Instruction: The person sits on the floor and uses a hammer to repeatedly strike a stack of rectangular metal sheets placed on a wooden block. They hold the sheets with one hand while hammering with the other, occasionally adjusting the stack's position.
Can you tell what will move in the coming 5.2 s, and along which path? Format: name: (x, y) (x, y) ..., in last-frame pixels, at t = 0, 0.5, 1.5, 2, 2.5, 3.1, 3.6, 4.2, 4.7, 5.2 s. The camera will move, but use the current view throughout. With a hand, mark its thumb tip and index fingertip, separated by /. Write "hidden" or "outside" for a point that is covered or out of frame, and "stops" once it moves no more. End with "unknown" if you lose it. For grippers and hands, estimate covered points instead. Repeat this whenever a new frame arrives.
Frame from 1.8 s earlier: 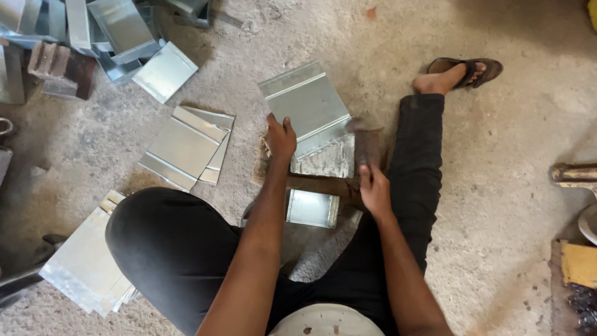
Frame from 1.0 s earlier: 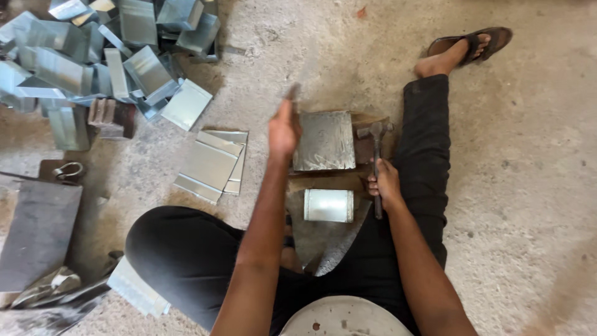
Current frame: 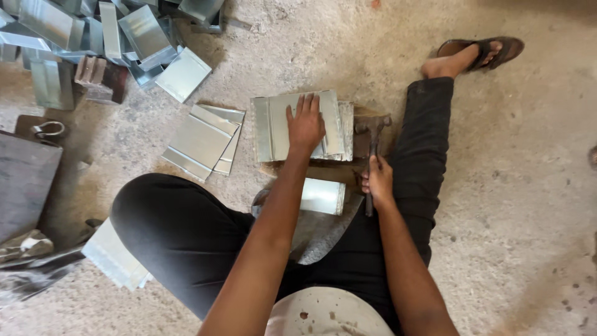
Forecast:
ball-peen hammer: (372, 156) (378, 141) (367, 125) (374, 131) (385, 128) (394, 130) (387, 136) (360, 155) (366, 162) (377, 145)
ridged rectangular metal sheet: (298, 126) (303, 133) (305, 126) (304, 128) (306, 121) (306, 117) (306, 113) (304, 115) stops
left hand: (318, 117)/(315, 98) (333, 127)/(329, 107) (335, 121)/(331, 100) (333, 117)/(330, 97) (334, 115)/(330, 94) stops
right hand: (372, 157)/(366, 156) (372, 149)/(382, 136) (362, 134)/(367, 123) (368, 135)/(378, 120) (380, 145)/(384, 131) (380, 151)/(392, 135) (372, 157)/(387, 141) (357, 166)/(368, 155) (361, 168)/(371, 156) (371, 165)/(376, 153)

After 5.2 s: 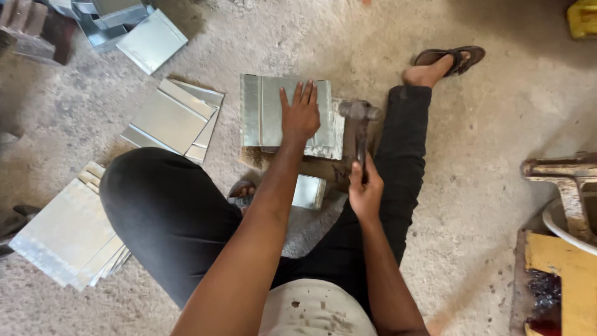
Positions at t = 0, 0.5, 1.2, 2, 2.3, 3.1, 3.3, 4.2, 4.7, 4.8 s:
ball-peen hammer: (361, 149) (339, 165) (333, 155) (344, 147) (514, 198) (448, 183) (335, 145) (489, 139) (349, 129) (406, 109)
ridged rectangular metal sheet: (285, 112) (287, 109) (283, 97) (284, 99) (287, 98) (286, 101) (285, 103) stops
left hand: (315, 108)/(314, 88) (300, 95)/(291, 74) (262, 92)/(238, 93) (265, 92)/(238, 91) (265, 93)/(239, 93) (270, 95)/(239, 92) (269, 96)/(237, 91) (270, 98)/(240, 95) (268, 98)/(234, 92) (267, 100)/(237, 96)
right hand: (355, 168)/(358, 156) (335, 177)/(337, 175) (336, 171)/(330, 186) (351, 170)/(345, 185) (472, 202)/(439, 183) (392, 180)/(378, 177) (346, 166)/(340, 181) (459, 182)/(425, 176) (358, 163)/(348, 178) (402, 161)/(382, 169)

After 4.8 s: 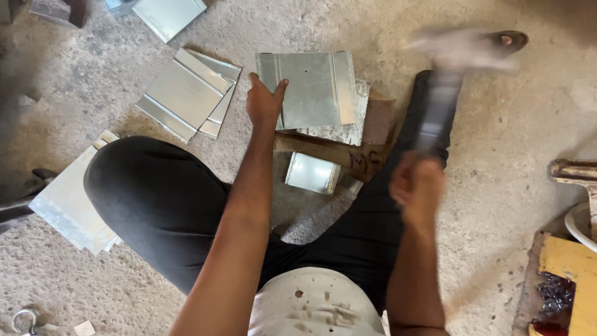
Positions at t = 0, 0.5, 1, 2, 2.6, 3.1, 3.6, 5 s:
ball-peen hammer: (441, 105) (357, 127) (470, 171) (422, 110) (377, 113) (352, 135) (519, 218) (435, 139)
ridged rectangular metal sheet: (306, 90) (305, 92) (306, 95) (308, 102) (307, 104) (309, 104) (312, 108) (311, 115)
left hand: (287, 83)/(256, 78) (285, 83)/(252, 79) (286, 89)/(257, 85) (287, 94)/(260, 92) (287, 94)/(256, 87) (288, 96)/(258, 89) (288, 100)/(262, 95) (288, 105)/(262, 100)
right hand: (431, 163)/(406, 169) (363, 152)/(355, 157) (398, 163)/(390, 158) (419, 149)/(405, 169) (382, 152)/(375, 169) (364, 157)/(360, 163) (431, 187)/(418, 174) (382, 153)/(375, 149)

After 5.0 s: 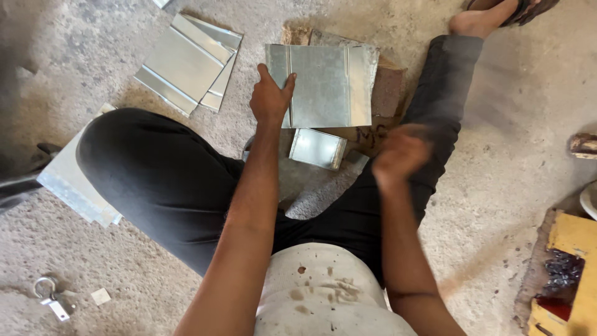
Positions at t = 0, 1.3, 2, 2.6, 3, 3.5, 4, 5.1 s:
ball-peen hammer: (457, 112) (498, 152) (427, 101) (528, 165) (447, 66) (365, 88) (430, 94) (460, 78)
right hand: (396, 129)/(389, 124) (419, 134)/(409, 127) (385, 122)/(381, 123) (468, 162)/(451, 133) (448, 111)/(418, 118) (373, 113)/(370, 119) (392, 120)/(388, 116) (428, 133)/(410, 137)

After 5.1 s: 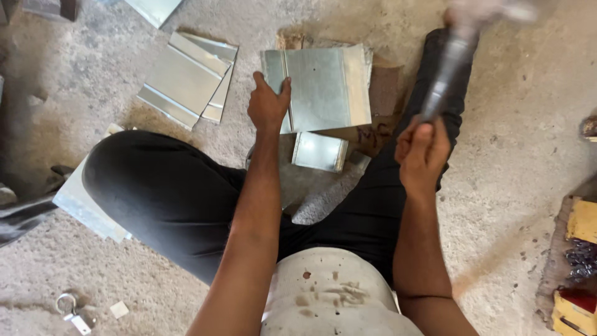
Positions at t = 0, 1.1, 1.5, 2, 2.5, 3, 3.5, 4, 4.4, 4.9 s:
ball-peen hammer: (450, 70) (372, 106) (384, 103) (411, 98) (390, 113) (351, 143) (349, 141) (347, 146) (347, 147) (352, 152)
ridged rectangular metal sheet: (316, 89) (312, 76) (312, 75) (312, 68) (314, 64) (325, 52) (321, 46) (299, 44) stops
left hand: (290, 81)/(263, 78) (284, 69)/(255, 67) (284, 68)/(257, 69) (284, 62)/(254, 62) (275, 60)/(260, 65) (282, 58)/(270, 59) (280, 60)/(269, 59) (264, 78)/(253, 78) (260, 45)/(245, 31) (257, 38)/(260, 51)
right hand: (421, 127)/(405, 132) (373, 150)/(370, 160) (385, 154)/(380, 163) (401, 153)/(391, 161) (386, 154)/(377, 166) (352, 169)/(353, 166) (348, 163)/(351, 163) (343, 158)/(342, 166) (343, 161)/(342, 170) (349, 168)/(350, 159)

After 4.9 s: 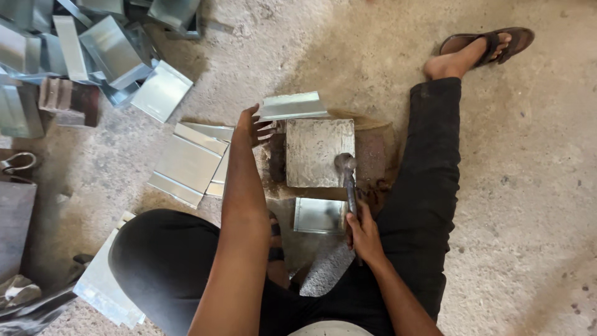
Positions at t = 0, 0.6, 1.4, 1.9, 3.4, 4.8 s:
ball-peen hammer: (351, 198) (358, 203) (347, 181) (340, 173) (371, 169) (344, 172)
ridged rectangular metal sheet: (294, 106) (265, 87) (299, 110) (298, 106) (296, 110) (286, 120)
left hand: (258, 107)/(262, 116) (260, 123)/(249, 111) (292, 127)/(277, 127) (292, 128)/(278, 127) (286, 132)/(275, 131) (270, 130)/(265, 128)
right hand: (349, 214)/(350, 205) (353, 206)/(352, 214) (345, 183)/(346, 173) (339, 183)/(343, 161) (363, 168)/(369, 159) (345, 181)/(350, 164)

